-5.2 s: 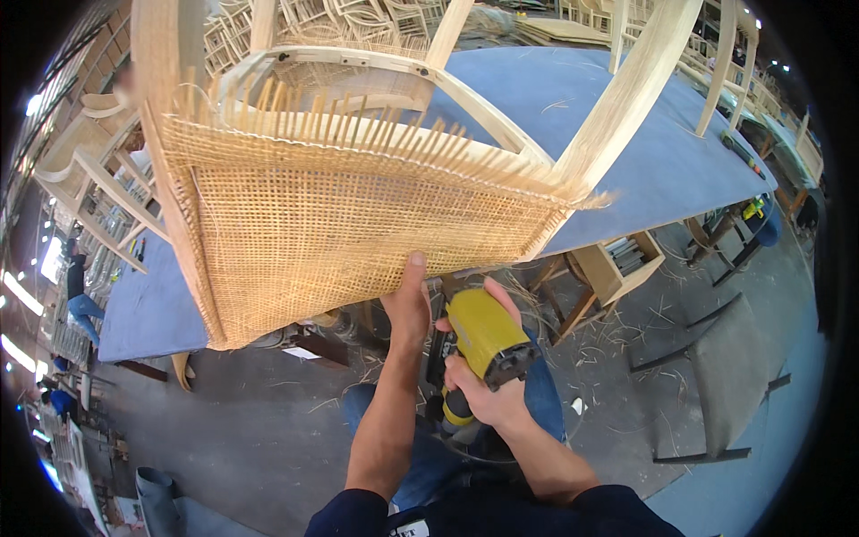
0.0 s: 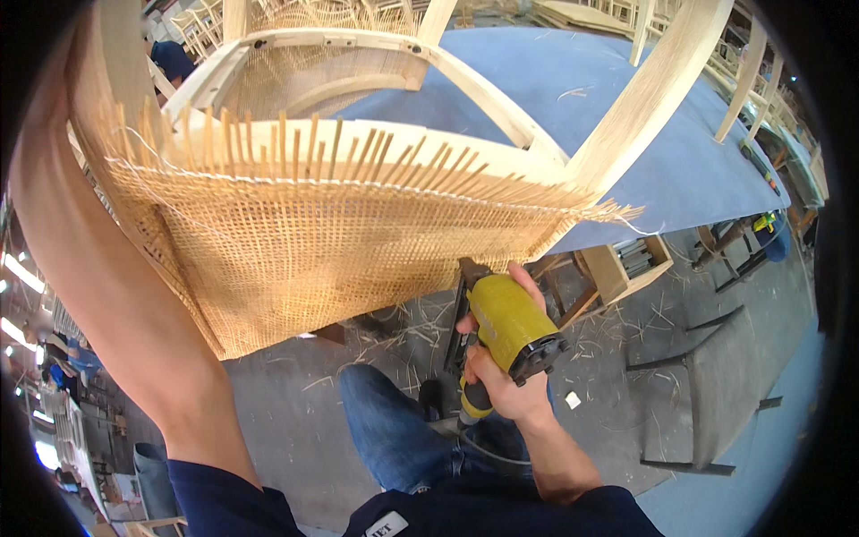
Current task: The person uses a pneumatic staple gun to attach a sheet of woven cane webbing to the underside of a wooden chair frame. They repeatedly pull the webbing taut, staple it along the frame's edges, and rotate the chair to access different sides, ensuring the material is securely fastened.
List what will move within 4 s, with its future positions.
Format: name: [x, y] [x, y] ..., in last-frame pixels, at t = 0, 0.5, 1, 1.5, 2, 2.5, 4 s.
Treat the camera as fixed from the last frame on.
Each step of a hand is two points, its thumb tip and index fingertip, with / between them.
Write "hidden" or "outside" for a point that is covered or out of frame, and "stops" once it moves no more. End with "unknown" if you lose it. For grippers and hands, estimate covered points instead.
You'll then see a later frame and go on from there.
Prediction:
yellow pneumatic staple gun: [505, 332] [499, 338] [499, 335] [543, 357] [539, 387] [497, 403] [411, 388]
right hand: [474, 359]/[501, 278] [471, 362]/[508, 273] [468, 361]/[502, 274] [521, 380]/[555, 292] [557, 397]/[548, 316] [531, 396]/[505, 336] [634, 245]/[623, 229]

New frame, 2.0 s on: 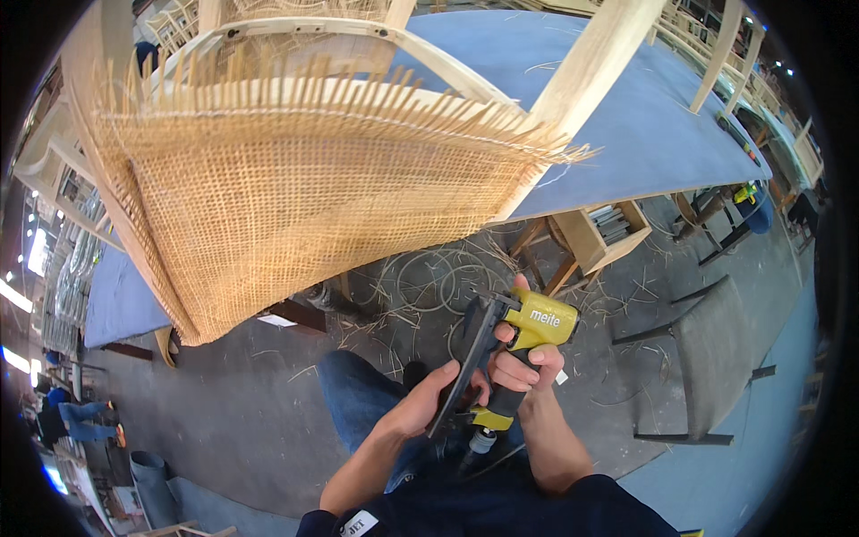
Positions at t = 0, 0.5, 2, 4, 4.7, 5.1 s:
yellow pneumatic staple gun: [517, 349] [476, 371] [392, 367] [394, 371] [390, 370] [407, 395]
strip of metal staples: hidden hidden hidden hidden [532, 305] [416, 357]
left hand: [450, 356]/[482, 390] [448, 448]/[454, 406] [398, 396]/[396, 380] [405, 394]/[402, 375] [410, 408]/[397, 376] [425, 451]/[404, 414]
right hand: [537, 358]/[521, 276] [511, 361]/[479, 301] [611, 217]/[599, 202] [626, 213]/[628, 207] [551, 325]/[544, 316] [438, 357]/[433, 356]

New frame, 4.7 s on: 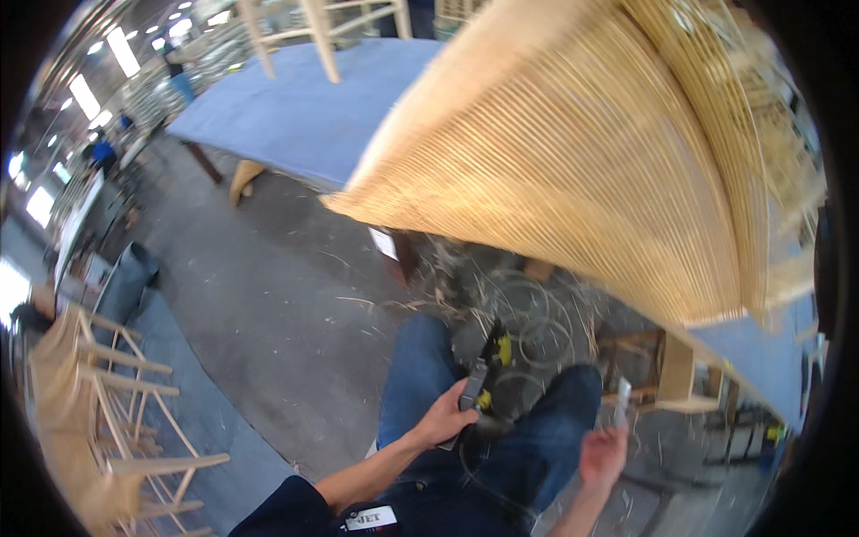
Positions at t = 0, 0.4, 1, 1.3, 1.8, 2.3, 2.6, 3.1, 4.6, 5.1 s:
wooden chair with cane webbing: [591, 141] [591, 141] [591, 141] [591, 141] [591, 141] [591, 141] [591, 141] [591, 141] [591, 141] [687, 173]
yellow pneumatic staple gun: [485, 372] [485, 405] [488, 407] [492, 407] [493, 409] [490, 408] [502, 395] [546, 400] [626, 428] [693, 397]
strip of metal staples: [621, 401] [521, 379] [512, 389] [519, 381] [519, 379] [507, 383] hidden hidden hidden hidden
left hand: [476, 417]/[484, 380] [462, 464]/[467, 418] [460, 468]/[464, 421] [462, 468]/[465, 421] [464, 470]/[471, 422] [458, 469]/[465, 423] [461, 465]/[473, 416] [475, 455]/[494, 407] unknown
right hand: [624, 427]/[621, 417] [542, 393]/[533, 387] [505, 408]/[513, 395] [509, 398]/[520, 391] [500, 397]/[514, 397] [509, 396]/[515, 391] [538, 387]/[536, 383] [595, 376]/[575, 369] [609, 454]/[631, 392] [680, 408]/[710, 357]

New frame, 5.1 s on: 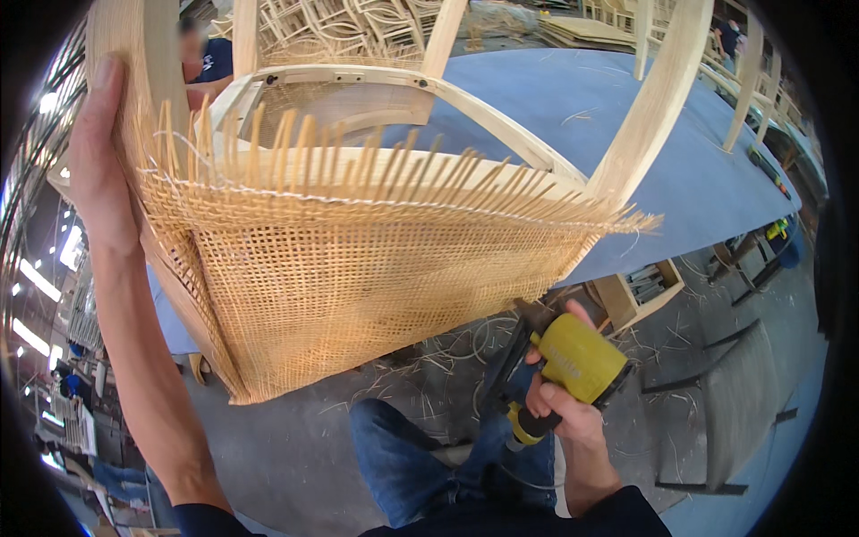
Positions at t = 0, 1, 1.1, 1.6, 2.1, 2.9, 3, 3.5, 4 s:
wooden chair with cane webbing: [369, 215] [377, 236] [374, 242] [383, 231] [386, 231] [384, 219] [383, 216] [376, 219] [383, 214]
yellow pneumatic staple gun: [564, 365] [542, 358] [541, 358] [538, 362] [528, 364] [516, 367] [514, 368] [509, 375] [500, 382]
left hand: [105, 80]/[177, 58] [84, 144]/[136, 104] [74, 155]/[130, 109] [98, 127]/[165, 104] [95, 130]/[162, 99] [101, 133]/[175, 109] [105, 134]/[176, 107] [78, 146]/[161, 87] unknown
right hand: [544, 390]/[571, 309] [511, 379]/[547, 299] [510, 379]/[547, 299] [512, 382]/[547, 301] [503, 388]/[528, 306] [494, 397]/[511, 309] [492, 399]/[511, 306] [487, 404]/[509, 312] [474, 407]/[496, 316]

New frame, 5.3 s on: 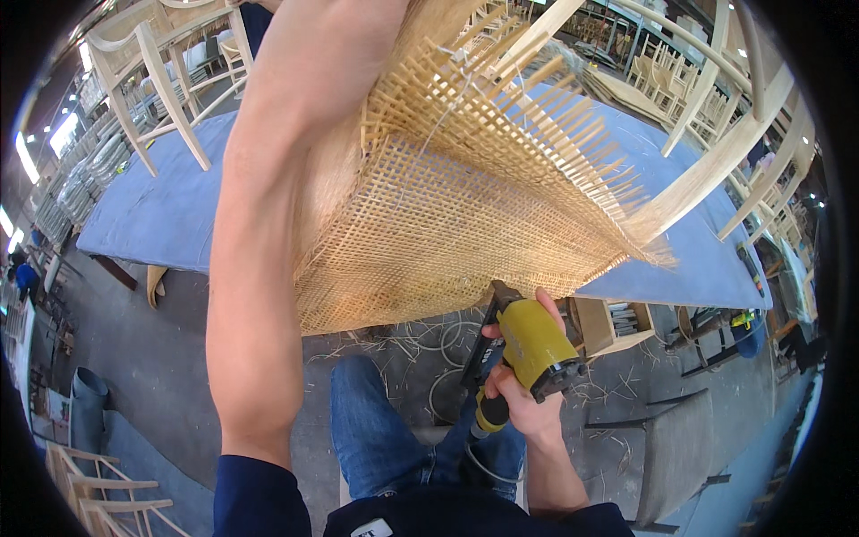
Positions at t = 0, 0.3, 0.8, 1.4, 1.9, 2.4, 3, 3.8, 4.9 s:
wooden chair with cane webbing: [456, 175] [454, 170] [451, 178] [453, 179] [435, 183] [516, 151] [525, 138] [502, 130] [489, 136]
yellow pneumatic staple gun: [528, 352] [525, 348] [515, 351] [509, 352] [508, 351] [519, 326] [580, 312] [570, 316] [561, 316]
left hand: outside outside outside outside outside outside outside outside/[577, 19] [559, 23]/[531, 25]
right hand: [500, 369]/[541, 293] [497, 372]/[533, 294] [489, 375]/[522, 297] [481, 376]/[517, 294] [479, 373]/[510, 297] [494, 347]/[522, 276] [558, 339]/[575, 264] [548, 345]/[565, 268] [540, 341]/[556, 268]

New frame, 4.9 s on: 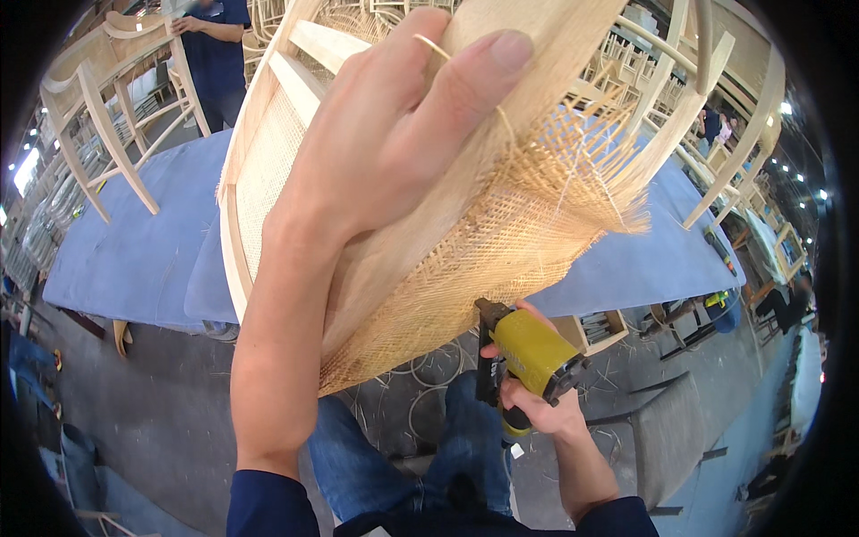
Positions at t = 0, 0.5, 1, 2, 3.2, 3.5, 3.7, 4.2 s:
wooden chair with cane webbing: [429, 201] [422, 214] [413, 220] [399, 231] [375, 231] [379, 229] [382, 228] [364, 229]
yellow pneumatic staple gun: [529, 357] [524, 356] [519, 361] [504, 374] [487, 385] [487, 379] [478, 396] [462, 394]
left hand: [522, 45]/[479, 42] [535, 46]/[503, 41] [541, 60]/[509, 37] [535, 25]/[514, 21] [545, 45]/[465, 70] [512, 34]/[463, 76] [527, 67]/[454, 70] [531, 51]/[469, 62]
right hand: [509, 386]/[520, 307] [506, 385]/[515, 309] [498, 390]/[505, 311] [487, 402]/[498, 320] [465, 416]/[477, 334] [464, 413]/[470, 335] [457, 424]/[468, 343] [442, 424]/[452, 342]

